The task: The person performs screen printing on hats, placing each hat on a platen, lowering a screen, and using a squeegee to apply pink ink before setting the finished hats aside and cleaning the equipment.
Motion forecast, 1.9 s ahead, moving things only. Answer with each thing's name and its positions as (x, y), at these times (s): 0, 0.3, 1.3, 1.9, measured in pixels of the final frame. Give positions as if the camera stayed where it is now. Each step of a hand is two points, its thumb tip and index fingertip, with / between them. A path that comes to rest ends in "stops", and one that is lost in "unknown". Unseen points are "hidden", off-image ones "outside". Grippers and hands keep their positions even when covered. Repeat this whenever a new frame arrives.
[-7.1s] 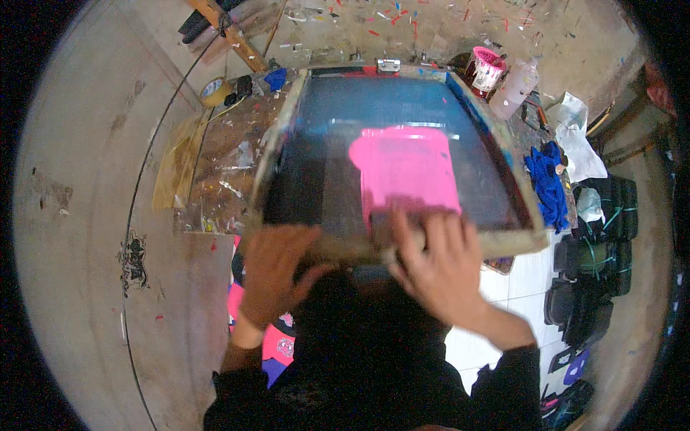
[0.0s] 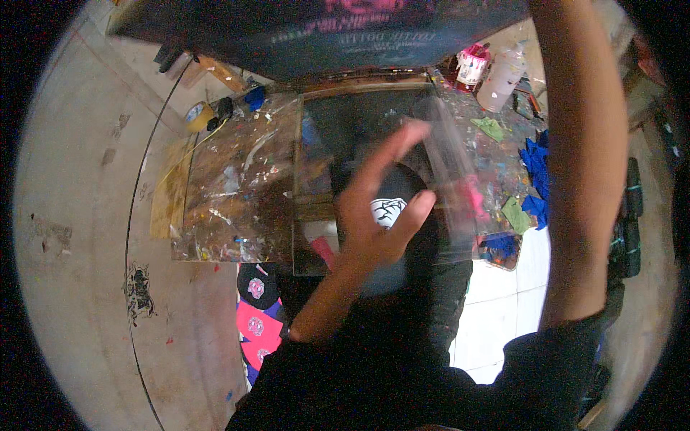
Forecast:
wooden squeegee: hidden (396, 251) (386, 224) (391, 263)
clear plastic sheet with pink print: (453, 172) (494, 174) stops
left hand: (435, 206)/(414, 132) (327, 292)/(295, 240) (339, 308)/(327, 283) (335, 303)/(324, 281)

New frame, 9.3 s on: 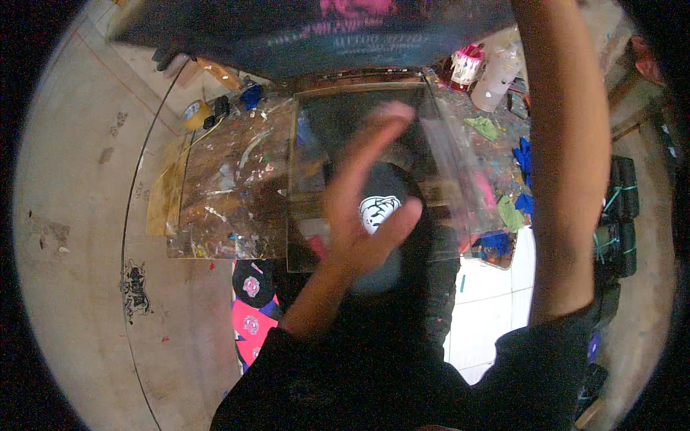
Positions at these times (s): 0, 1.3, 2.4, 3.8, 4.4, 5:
wooden squeegee: hidden (425, 187) (370, 170) (368, 172) (380, 255) (384, 267)
clear plastic sheet with pink print: (455, 167) (492, 172) stops
left hand: (406, 204)/(399, 126) (343, 303)/(325, 279) (342, 301)/(326, 279) (336, 305)/(320, 282) (336, 302)/(318, 277) (339, 298)/(318, 272)

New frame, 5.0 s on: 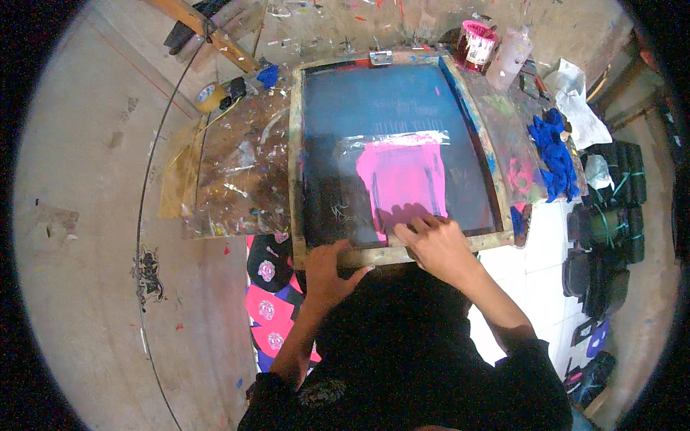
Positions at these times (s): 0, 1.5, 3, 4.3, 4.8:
black hat panel with tiger logo: hidden hidden hidden (242, 301) (284, 353)
left hand: (367, 268)/(346, 242) (365, 272)/(348, 247) (360, 265)/(341, 240) (258, 329)/(244, 317) (310, 357)/(305, 356)
right hand: (411, 241)/(406, 229) (406, 227)/(401, 214) (405, 264)/(402, 227) unknown

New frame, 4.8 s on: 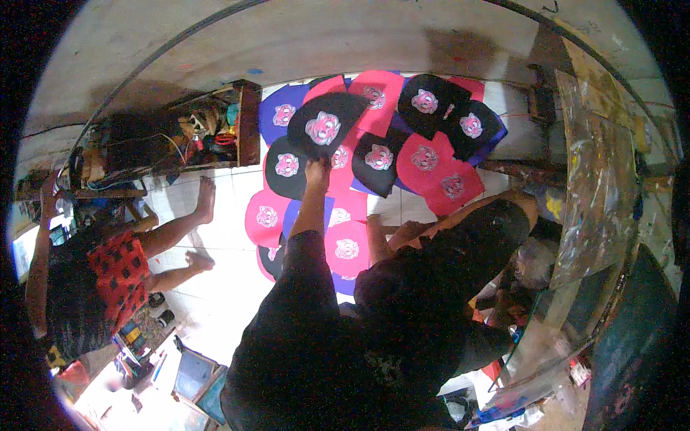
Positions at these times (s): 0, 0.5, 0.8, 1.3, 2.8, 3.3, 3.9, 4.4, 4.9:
wooden screen printing frame: hidden (642, 342) (618, 341) (560, 310) (559, 298) stops
wooden squeegee: hidden hidden (611, 404) (524, 344) (509, 331) (530, 342) (514, 348) (519, 347) (506, 346)
black hat panel with tiger logo: (323, 126) (344, 200) hidden hidden hidden hidden hidden hidden hidden
pink ink cup: (579, 373) (579, 373) (579, 373) (579, 373) (602, 375) (633, 351) (589, 318) (581, 328) (562, 311)
left hand: (319, 155)/(317, 147) (458, 157)/(459, 151) (562, 364)/(597, 354) (511, 281)/(542, 277) (605, 387)/(610, 385) (610, 321)/(652, 309) (558, 333)/(608, 287) (552, 338)/(600, 302) (537, 335)/(587, 291)

